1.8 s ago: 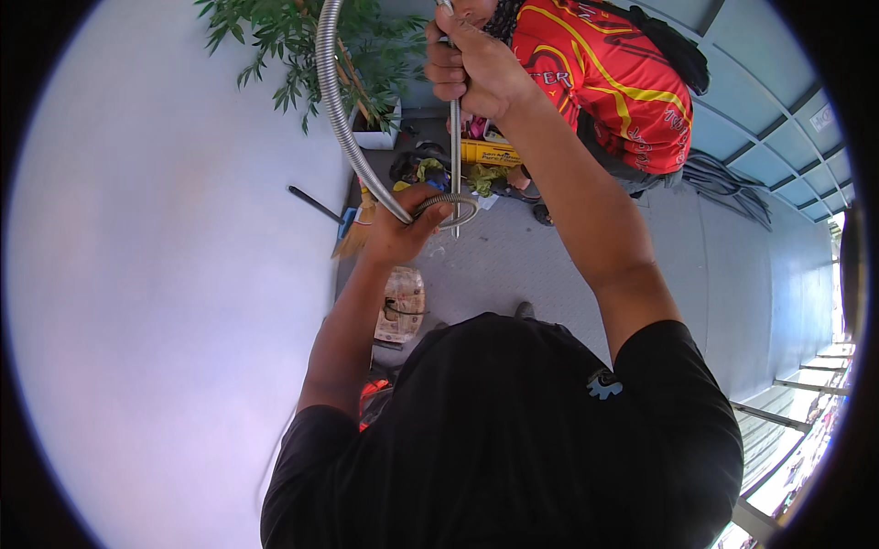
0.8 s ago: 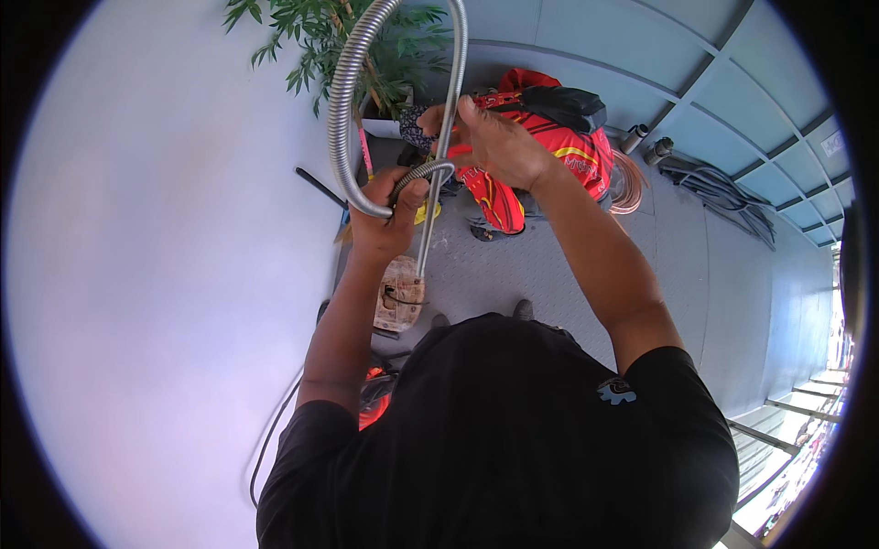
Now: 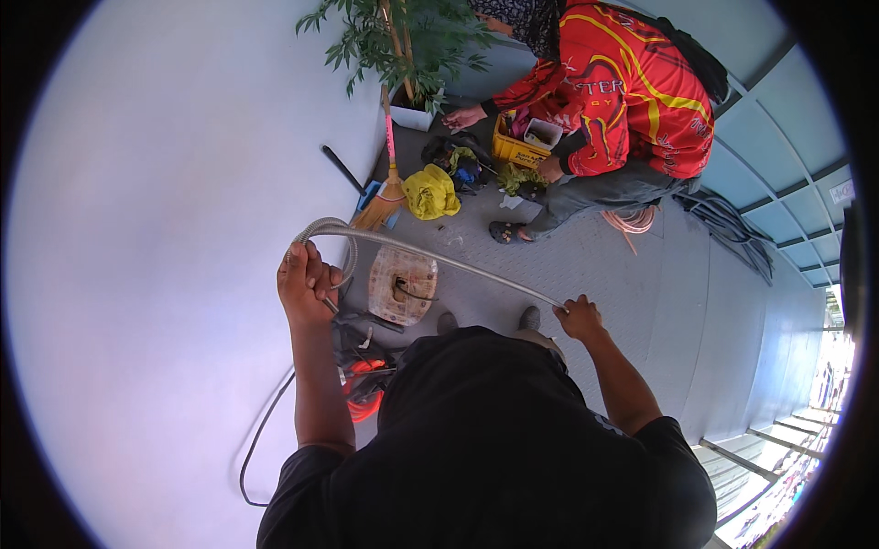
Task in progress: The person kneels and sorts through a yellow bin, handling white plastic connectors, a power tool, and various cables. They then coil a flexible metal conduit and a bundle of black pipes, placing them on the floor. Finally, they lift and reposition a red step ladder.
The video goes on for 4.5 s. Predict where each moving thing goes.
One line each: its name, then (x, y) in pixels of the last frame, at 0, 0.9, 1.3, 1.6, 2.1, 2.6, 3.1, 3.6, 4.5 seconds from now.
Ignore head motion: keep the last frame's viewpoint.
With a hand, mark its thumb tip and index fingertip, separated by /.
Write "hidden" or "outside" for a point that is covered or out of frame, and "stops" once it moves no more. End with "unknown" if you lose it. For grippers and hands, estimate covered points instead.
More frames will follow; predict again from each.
flexible metal conduit: (360, 239) (424, 219) (439, 251) (429, 267) (542, 317) (571, 338) (636, 408) (637, 429) (763, 432)
left hand: (288, 244)/(310, 252) (405, 221)/(411, 233) (417, 242)/(428, 254) (441, 265)/(440, 282) (532, 295)/(539, 331) (519, 351)/(524, 367) (567, 389)/(550, 417) (679, 412)/(647, 438) (779, 410)/(762, 434)
right hand: (555, 309)/(568, 310) (421, 225)/(408, 236) (428, 269)/(405, 289) (461, 315)/(462, 299) (565, 314)/(563, 298) unknown

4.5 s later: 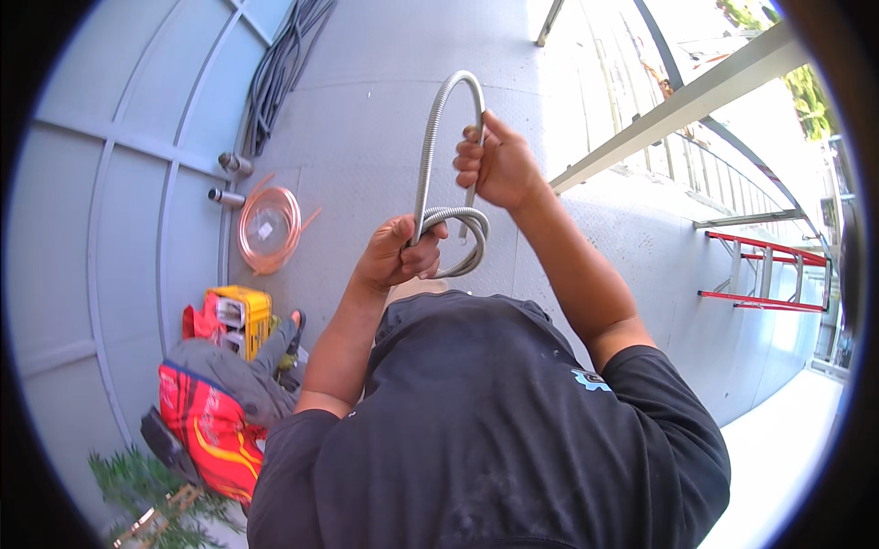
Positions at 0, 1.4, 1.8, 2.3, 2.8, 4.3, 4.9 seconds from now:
flexible metal conduit: (448, 213) outside outside outside outside (253, 122) (236, 209)
left hand: (398, 215)/(442, 236) outside outside outside outside (227, 136)/(230, 114) (228, 246)/(231, 233)
right hand: (487, 114)/(475, 138) outside outside outside outside (236, 115)/(244, 121) (220, 198)/(224, 198)

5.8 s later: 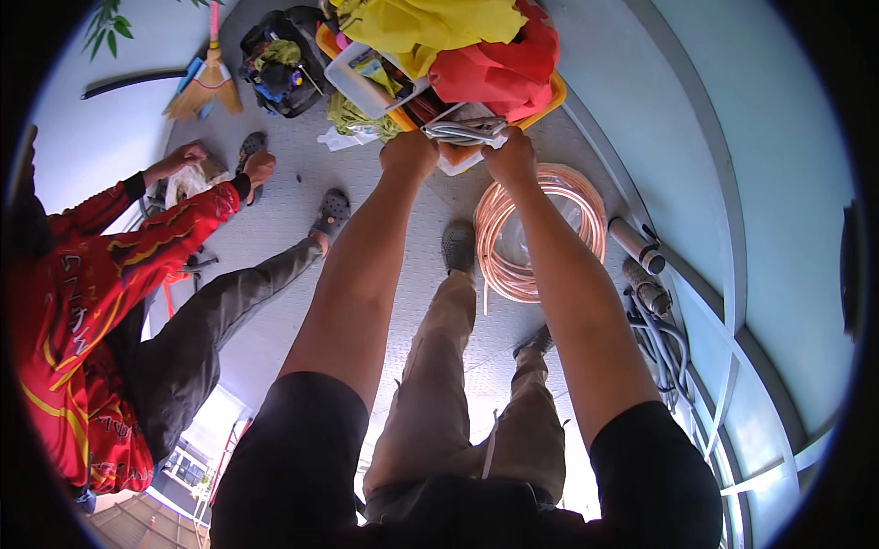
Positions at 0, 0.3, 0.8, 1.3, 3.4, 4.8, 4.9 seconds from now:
flexible metal conduit: (464, 132) (458, 134) (451, 129) (444, 126) hidden hidden hidden
bundle of black foam pipes: (665, 350) (665, 350) (665, 350) (665, 350) (665, 350) (665, 350) (652, 368)
left hand: (432, 139)/(417, 143) (404, 149)/(390, 148) (416, 154)/(400, 143) (424, 265)/(411, 257) outside (631, 357)/(636, 347) (627, 370)/(629, 360)
right hand: (484, 145)/(504, 134) (488, 143)/(503, 136) (497, 201)/(502, 190) (545, 367)/(545, 365) outside (631, 406)/(621, 405) (633, 406)/(626, 405)

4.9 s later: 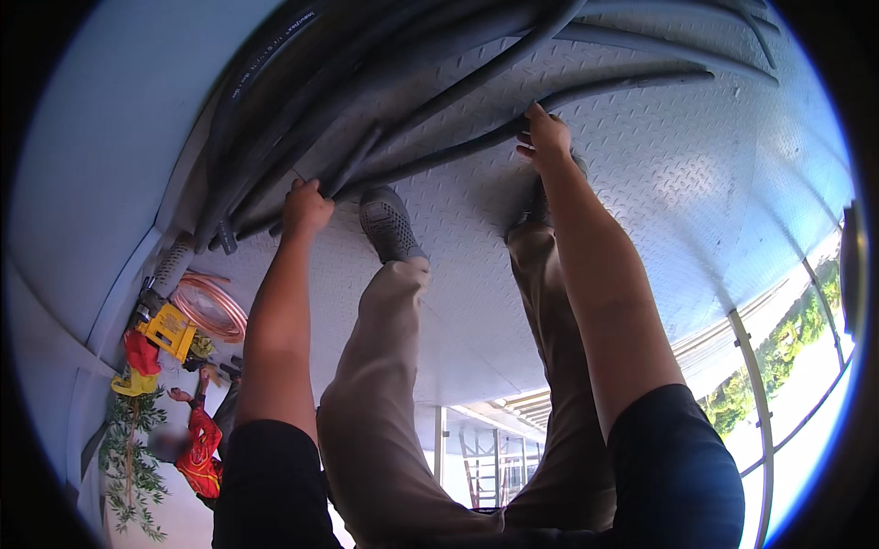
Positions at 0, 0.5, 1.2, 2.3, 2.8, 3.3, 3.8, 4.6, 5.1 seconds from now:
bundle of black foam pipes: (378, 82) (414, 53) (490, 123) (770, 505) hidden hidden hidden hidden (754, 455)
left hand: (324, 197)/(314, 184) (347, 8)/outside (441, 127)/(452, 134) unknown
right hand: (528, 106)/(528, 118) (486, 78)/(480, 78) (540, 149)/(493, 128) unknown

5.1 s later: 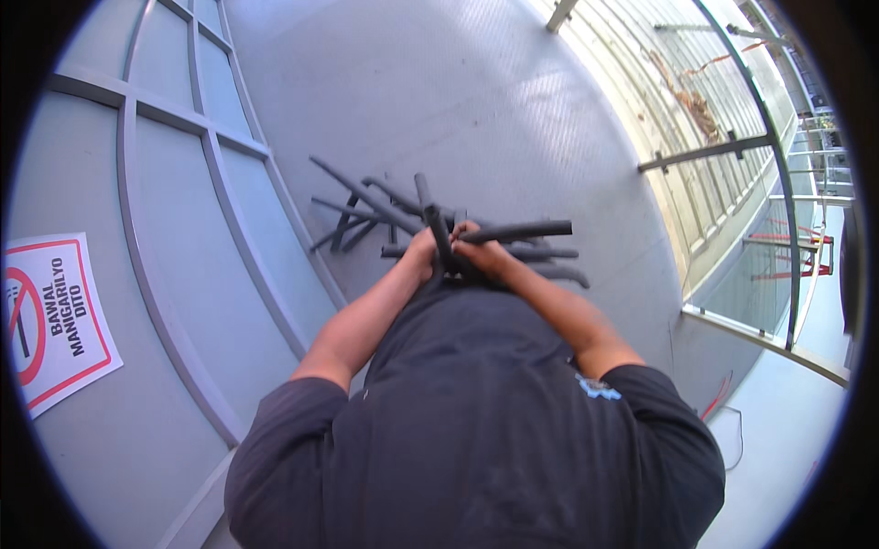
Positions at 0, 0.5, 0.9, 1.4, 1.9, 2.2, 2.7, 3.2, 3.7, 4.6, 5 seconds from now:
bundle of black foam pipes: (446, 240) (445, 249) (435, 193) (483, 201) (443, 245) (454, 248) (436, 217) (516, 166) (579, 213) (538, 416) (565, 443)
left hand: (445, 249)/(458, 255) (434, 229)/(447, 235) (429, 259)/(429, 256) (487, 144)/(489, 116) (462, 213)/(455, 162) (432, 277)/(430, 238) (413, 271)/(405, 259) (512, 128)/(517, 121) (563, 75)/(579, 66) (547, 405)/(554, 405) (567, 424)/(584, 425)
right hand: (448, 261)/(448, 252) (462, 284)/(451, 273) (484, 183)/(473, 178) (667, 139)/(617, 147) (494, 141)/(476, 160) (612, 109)/(601, 118) (463, 202)/(472, 192) (524, 188)/(530, 177) (566, 196)/(571, 195) (540, 416)/(561, 427) (583, 448)/(583, 455)

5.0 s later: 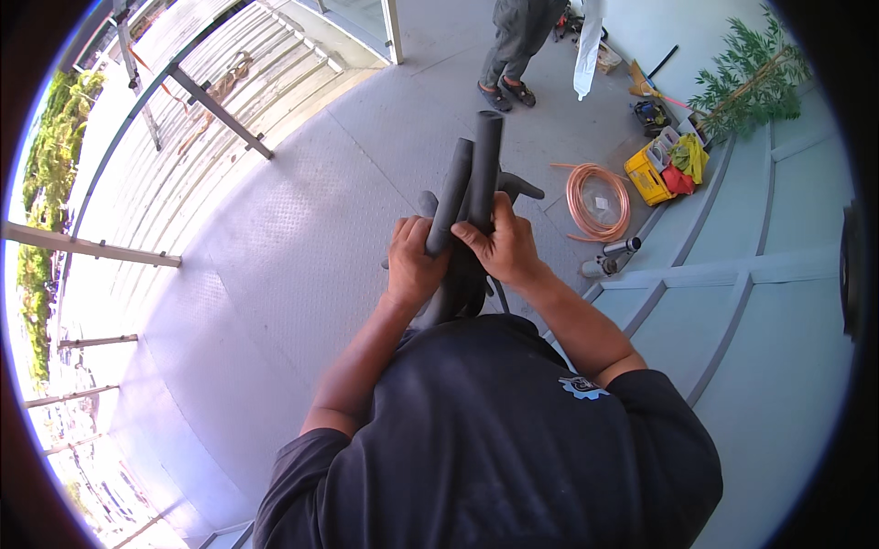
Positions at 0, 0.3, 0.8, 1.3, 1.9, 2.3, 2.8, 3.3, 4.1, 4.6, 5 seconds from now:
bundle of black foam pipes: (460, 247) (488, 214) (522, 162) (539, 142) (590, 130) (580, 116) (555, 111) (618, 114) (639, 106) (613, 100) (565, 121)
left hand: (443, 245)/(437, 225) (477, 227)/(489, 211) (512, 158)/(524, 136) (543, 116)/(558, 101) (588, 126)/(592, 109) (561, 122)/(552, 120) (541, 126)/(531, 123) (608, 120)/(604, 117) (641, 112)/(648, 100) (618, 116)/(620, 103) (556, 140)/(547, 130)
right hand: (453, 229)/(474, 217) (508, 191)/(523, 179) (529, 166)/(535, 145) (563, 156)/(554, 149) (602, 109)/(593, 124) (600, 96)/(603, 107) (603, 112)/(599, 120) (670, 142)/(651, 134) (645, 110)/(631, 110) (626, 117)/(619, 117) (615, 116)/(602, 112)

